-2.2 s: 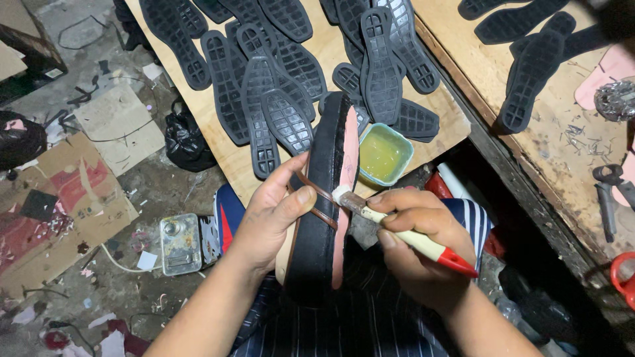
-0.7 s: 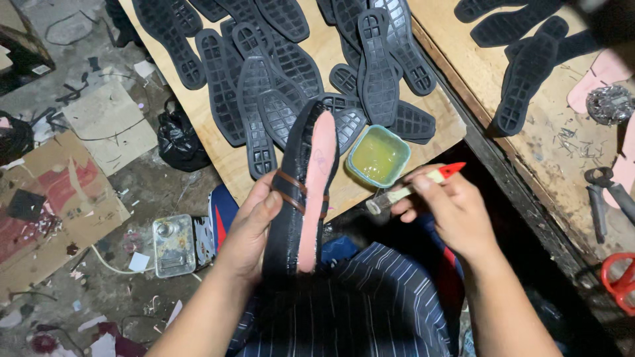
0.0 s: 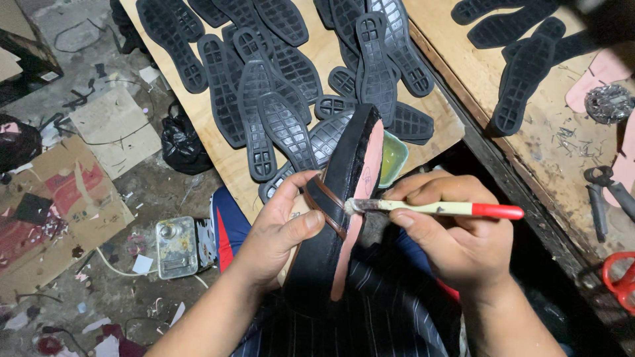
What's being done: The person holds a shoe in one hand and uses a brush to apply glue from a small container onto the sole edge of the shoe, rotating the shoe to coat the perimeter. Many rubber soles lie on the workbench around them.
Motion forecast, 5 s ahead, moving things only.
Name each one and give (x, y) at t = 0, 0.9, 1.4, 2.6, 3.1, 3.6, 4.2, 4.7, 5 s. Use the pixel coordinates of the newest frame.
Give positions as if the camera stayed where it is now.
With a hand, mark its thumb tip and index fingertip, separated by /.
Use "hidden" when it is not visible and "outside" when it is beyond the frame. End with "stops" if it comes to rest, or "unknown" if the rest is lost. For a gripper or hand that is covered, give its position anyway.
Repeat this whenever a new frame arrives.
black sandal with pink underside: (333, 210) (328, 202) (327, 198) (334, 172) (331, 170) stops
cream brush with red tip: (435, 208) (424, 237) (416, 236) (411, 246) (406, 253) (412, 249) (400, 250) (410, 268) (403, 256)
left hand: (320, 214)/(327, 179) (313, 206)/(314, 176) (314, 202)/(314, 173) (319, 180)/(317, 145) (320, 180)/(311, 142) (318, 179)/(315, 144) (315, 176)/(311, 141) stops
right hand: (402, 220)/(420, 201) (389, 238)/(405, 226) (384, 237)/(396, 226) (380, 238)/(393, 228) (376, 246)/(389, 234) (383, 244)/(395, 235) (373, 244)/(385, 232) (376, 264)/(384, 255) (374, 252)/(382, 244)

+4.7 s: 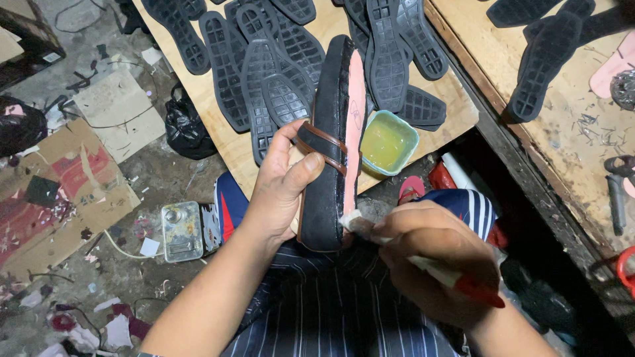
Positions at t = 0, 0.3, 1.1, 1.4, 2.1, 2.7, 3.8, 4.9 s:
cream brush with red tip: (419, 260) (411, 247) (412, 250) (414, 263) (394, 224) (422, 237) (413, 240) (409, 232)
left hand: (316, 155)/(315, 124) (319, 158)/(317, 124) (316, 154)/(316, 129) (314, 151)/(319, 130) (321, 153)/(329, 134) (315, 142)/(326, 132) (312, 142)/(325, 137) (311, 140)/(330, 143)
right hand: (383, 255)/(392, 246) (381, 243)/(390, 234) (379, 244)/(389, 236) (382, 255)/(394, 251) (374, 220)/(383, 211) (388, 231)/(400, 226) (381, 235)/(396, 232) (381, 229)/(396, 228)

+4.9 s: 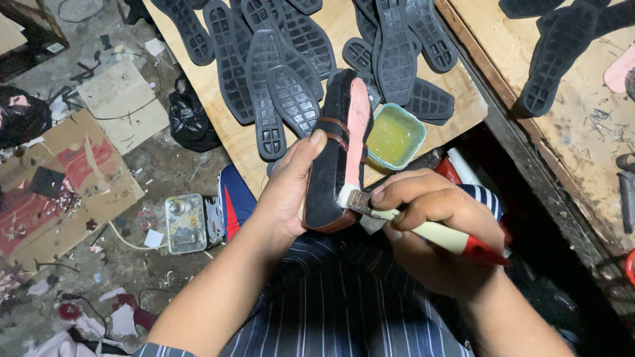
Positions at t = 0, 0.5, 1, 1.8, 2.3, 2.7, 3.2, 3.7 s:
black sandal with pink underside: (338, 150) (337, 153) (331, 143) (293, 136) (292, 154) (305, 176) (289, 205) (284, 201)
cream brush with red tip: (419, 228) (423, 231) (440, 220) (555, 254) (506, 286) (522, 289) (488, 157) (440, 112)
left hand: (318, 133)/(337, 136) (311, 136)/(340, 128) (285, 144)/(332, 131) (247, 130)/(320, 125) (241, 148)/(314, 139) (256, 174)/(340, 173) (233, 187)/(338, 201) (243, 186)/(325, 222)
right hand: (389, 225)/(406, 224) (394, 231)/(407, 231) (399, 224)/(422, 207) (521, 251)/(530, 237) (482, 284)/(491, 268) (521, 289)/(511, 275) (495, 141)/(500, 129) (441, 80)/(436, 91)

